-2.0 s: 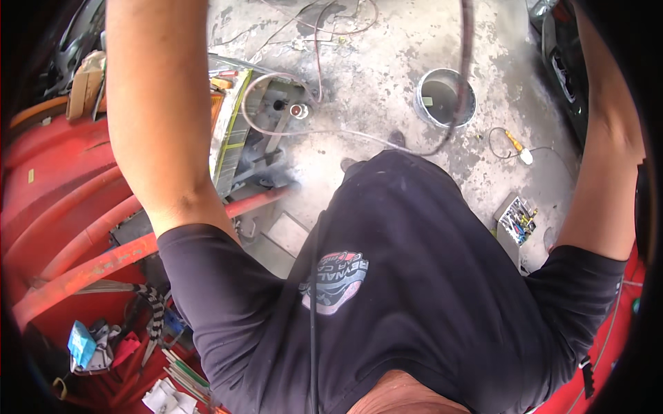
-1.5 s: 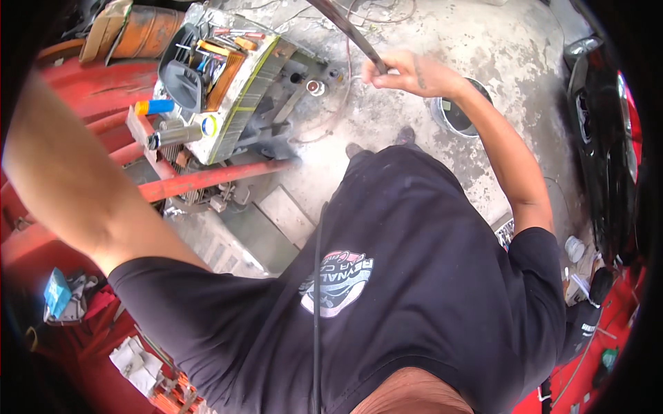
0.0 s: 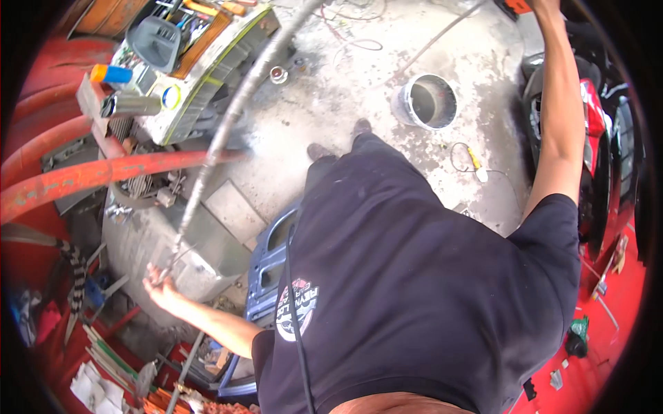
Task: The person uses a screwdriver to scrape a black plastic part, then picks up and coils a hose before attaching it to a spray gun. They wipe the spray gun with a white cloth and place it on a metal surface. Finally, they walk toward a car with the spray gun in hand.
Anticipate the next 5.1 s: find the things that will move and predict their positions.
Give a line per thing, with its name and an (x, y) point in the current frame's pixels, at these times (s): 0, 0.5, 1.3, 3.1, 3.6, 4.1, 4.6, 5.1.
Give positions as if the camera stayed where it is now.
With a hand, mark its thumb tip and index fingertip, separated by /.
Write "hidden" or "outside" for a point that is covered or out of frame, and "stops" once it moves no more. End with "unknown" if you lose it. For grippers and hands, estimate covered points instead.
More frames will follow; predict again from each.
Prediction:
long air hose: (240, 98) (327, 124) outside outside (247, 4) outside (435, 91) (382, 168)
air blow gun with long thin nozzle: (161, 275) (94, 330) hidden hidden hidden hidden hidden outside
left hand: (139, 281)/(144, 267) (102, 340)/(108, 338) unknown

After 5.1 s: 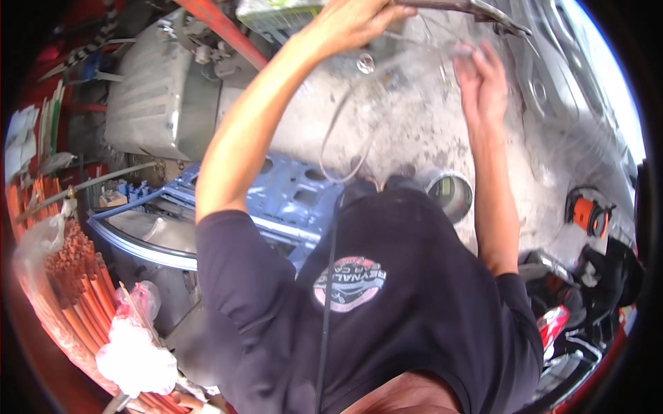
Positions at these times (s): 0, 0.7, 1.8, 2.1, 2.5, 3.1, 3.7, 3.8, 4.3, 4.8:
long air hose: (329, 174) (275, 187) (267, 131) (189, 62) (190, 112) (203, 56) (330, 23) (319, 25) (265, 32) (236, 76)
air blow gun with long thin nozzle: (495, 18) hidden hidden hidden (140, 27) outside (472, 81) (438, 99) (361, 96) (364, 84)
left hand: (404, 11)/(399, 0) outside (220, 82)/(210, 80) (208, 102)/(211, 105) (209, 142)/(208, 143) (187, 115)/(183, 114) (238, 34)/(249, 38) (226, 28)/(238, 27) (156, 29)/(175, 27) (153, 35)/(165, 37)
right hand: (475, 56)/(476, 43) (371, 90)/(373, 68) unknown

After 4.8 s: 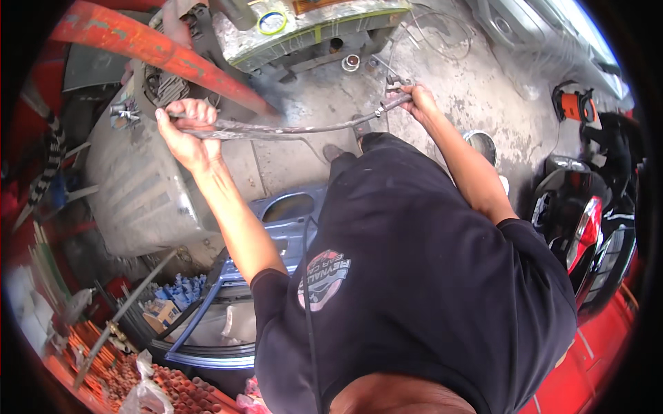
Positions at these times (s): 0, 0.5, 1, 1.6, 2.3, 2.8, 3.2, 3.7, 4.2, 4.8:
long air hose: (290, 130) (322, 121) (309, 117) (305, 131) (295, 144) (298, 142) (304, 154) (336, 155) (347, 147) (339, 165)
air blow gun with long thin nozzle: (399, 91) (410, 35) (273, 22) (280, 51) (268, 65) (273, 65) (276, 63) (296, 20) (306, 6) (340, 37)
left hand: (154, 116)/(178, 113) (235, 58)/(247, 79) (242, 40)/(253, 46) (212, 62)/(236, 59) (216, 77)/(235, 75) (222, 71)/(242, 70) (228, 74)/(248, 74) (326, 75)/(326, 76) (351, 61)/(352, 66) (339, 104)/(349, 102)
right hand: (403, 87)/(404, 83) (416, 43)/(413, 19) (291, 24)/(276, 16) (343, 87)/(330, 112) (327, 101)/(320, 106) (325, 117)/(327, 116) (308, 95)/(299, 88) (313, 43)/(311, 28) (319, 22)/(316, 14) (361, 54)/(320, 32)

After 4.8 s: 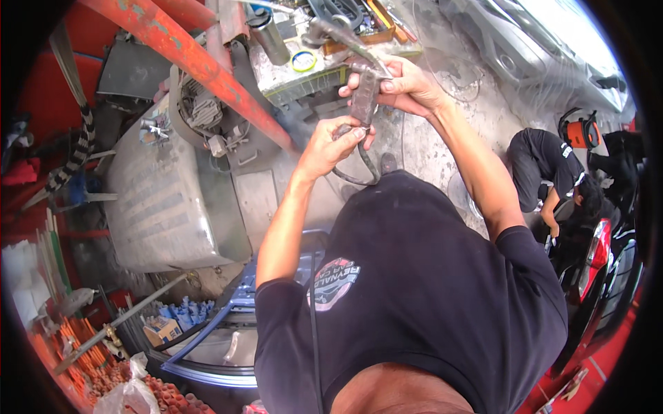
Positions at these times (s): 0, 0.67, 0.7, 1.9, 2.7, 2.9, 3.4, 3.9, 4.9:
long air hose: (360, 182) (353, 146) (353, 146) (316, 146) (369, 139) (374, 163) (313, 155) (330, 146) (330, 152)
air blow gun with long thin nozzle: (365, 70) (356, 58) (357, 57) (372, 57) (394, 47) (382, 42) (381, 46) (385, 53) (391, 55)
left hand: (362, 129)/(371, 130) (352, 112)/(350, 105) (353, 112)/(351, 104) (355, 106)/(347, 105) (379, 107)/(374, 100) (385, 113)/(386, 112) (362, 97)/(356, 90) (373, 99)/(367, 95) (383, 101)/(376, 99)
right hand: (381, 84)/(348, 66) (368, 73)/(377, 50) (367, 75)/(370, 50) (360, 63)/(360, 58) (386, 54)/(382, 48) (408, 53)/(385, 40) (377, 61)/(372, 48) (383, 45)/(381, 45) (389, 58)/(392, 48)

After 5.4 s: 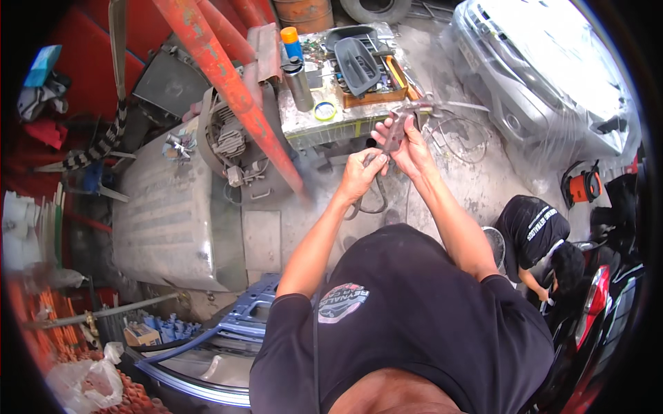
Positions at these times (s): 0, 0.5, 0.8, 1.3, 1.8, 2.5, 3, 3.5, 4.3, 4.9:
long air hose: (371, 211) (329, 207) (369, 188) (349, 203) (321, 249) (316, 250) (322, 243) (302, 224) (273, 250) (214, 252)
air blow gun with long thin nozzle: (402, 116) (410, 120) (386, 116) (365, 101) (413, 107) (432, 55) (308, 46) hidden hidden hidden
left hand: (385, 157)/(387, 161) (389, 167)/(385, 157) (379, 179)/(374, 170) (357, 196)/(355, 191) (309, 229)/(312, 231) (293, 239)/(298, 249) (293, 217)/(298, 228) (262, 204)/(271, 205) (209, 249)/(227, 245) (175, 274)/(181, 271)
right hand: (411, 117)/(390, 118) (394, 133)/(390, 120) (383, 141)/(375, 126) (371, 118)/(362, 114) (427, 106)/(420, 105) (429, 64)/(430, 48) (313, 58)/(309, 56) (331, 46)/(325, 43) (239, 220)/(238, 215) (207, 201)/(206, 200)

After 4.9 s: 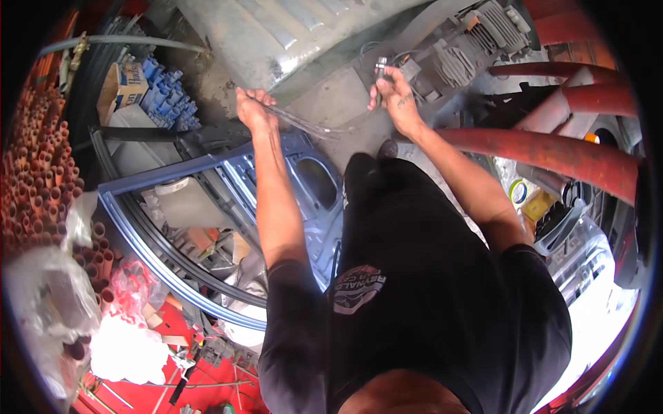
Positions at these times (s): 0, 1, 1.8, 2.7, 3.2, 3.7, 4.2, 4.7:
long air hose: (316, 130) (361, 6) (369, 9) (292, 13) (289, 78) (320, 154) (330, 154) (334, 156)
metal spray gun with cup: outside outside outside outside outside (269, 47) (280, 44) (296, 34)
left hand: (238, 90)/(251, 97) outside outside outside (252, 5)/(249, 23) (273, 62)/(269, 81) (286, 59)/(278, 82) (311, 53)/(310, 69)
right hand: (377, 81)/(374, 74) outside outside outside (319, 32)/(318, 24) (340, 89)/(336, 83) (347, 85)/(348, 75) (332, 79)/(342, 68)

